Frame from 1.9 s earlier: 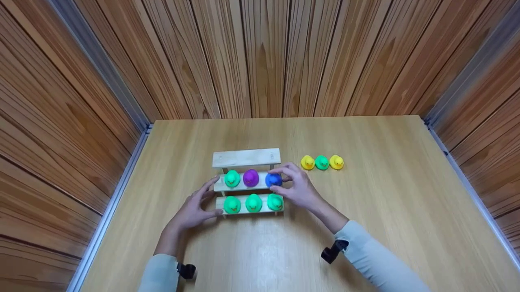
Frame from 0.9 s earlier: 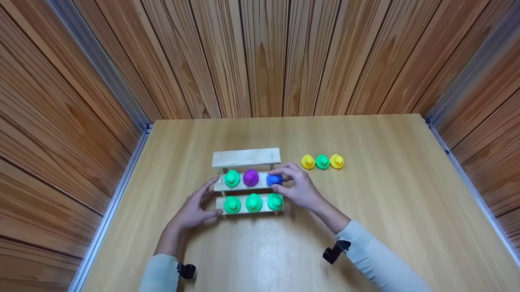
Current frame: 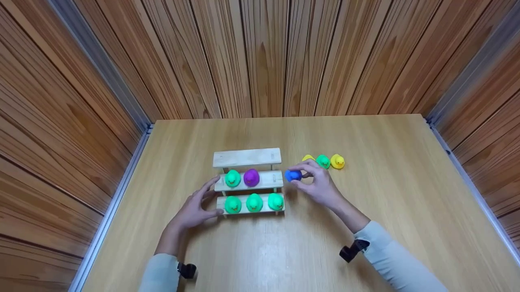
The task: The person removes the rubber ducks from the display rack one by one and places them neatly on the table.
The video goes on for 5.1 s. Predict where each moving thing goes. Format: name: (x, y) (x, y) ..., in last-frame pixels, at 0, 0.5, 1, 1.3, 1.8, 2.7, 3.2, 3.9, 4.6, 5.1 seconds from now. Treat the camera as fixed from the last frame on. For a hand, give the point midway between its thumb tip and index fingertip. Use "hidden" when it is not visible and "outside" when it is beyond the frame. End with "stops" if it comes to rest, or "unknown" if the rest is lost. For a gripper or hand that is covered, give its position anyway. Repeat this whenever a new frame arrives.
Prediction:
blue rubber duck: (293, 175) (307, 174) (320, 173) (326, 173) (326, 173) (311, 175) stops
right hand: (293, 177) (307, 175) (321, 174) (328, 174) (328, 174) (314, 176) (314, 175) (315, 173) (296, 174) (279, 177)

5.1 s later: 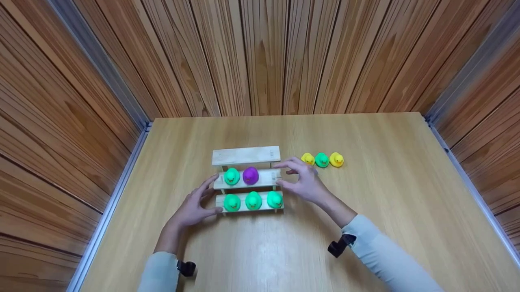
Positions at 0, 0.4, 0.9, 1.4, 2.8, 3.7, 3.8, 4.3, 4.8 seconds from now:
purple rubber duck: (250, 175) (250, 175) (250, 175) (250, 176) (260, 177) (276, 175) (278, 175) (289, 173) (302, 172)
right hand: (279, 175) (266, 177) (254, 178) (250, 178) (258, 179) (274, 176) (276, 176) (288, 175) (302, 174)

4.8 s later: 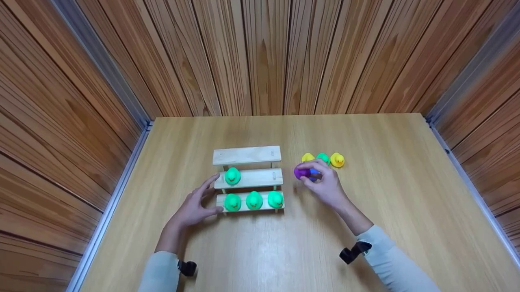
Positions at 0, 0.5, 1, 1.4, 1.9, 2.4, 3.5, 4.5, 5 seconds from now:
purple rubber duck: (302, 172) (316, 173) (325, 174) stops
right hand: (303, 174) (315, 176) (325, 176) (328, 174) (327, 175) (327, 176) (329, 173) (314, 172) (301, 173)

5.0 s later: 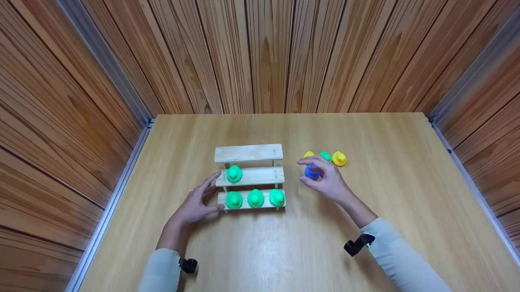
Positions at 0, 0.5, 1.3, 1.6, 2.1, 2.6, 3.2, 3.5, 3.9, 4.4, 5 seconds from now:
right hand: (303, 172) (291, 173) (267, 173) (260, 174) (249, 174) (237, 175) (234, 175) (233, 178) (235, 179) stops

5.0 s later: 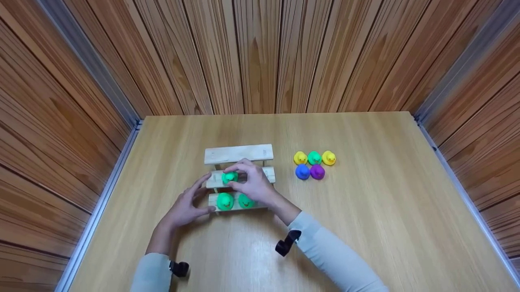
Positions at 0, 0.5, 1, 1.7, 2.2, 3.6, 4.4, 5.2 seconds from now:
green rubber duck: (230, 178) (237, 176) (247, 172) (264, 172) (278, 170) (321, 167) (332, 168) (331, 172)
right hand: (230, 179) (237, 178) (247, 176) (265, 174) (279, 173) (325, 168) (335, 169) (335, 172)

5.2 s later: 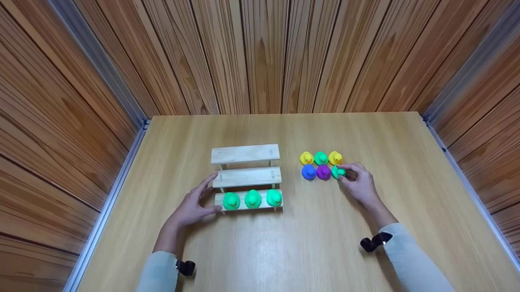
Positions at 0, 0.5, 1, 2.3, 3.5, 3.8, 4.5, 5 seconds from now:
right hand: (342, 172) (342, 172) (342, 173) (340, 169) (315, 180) (306, 184) (288, 190) (282, 197)

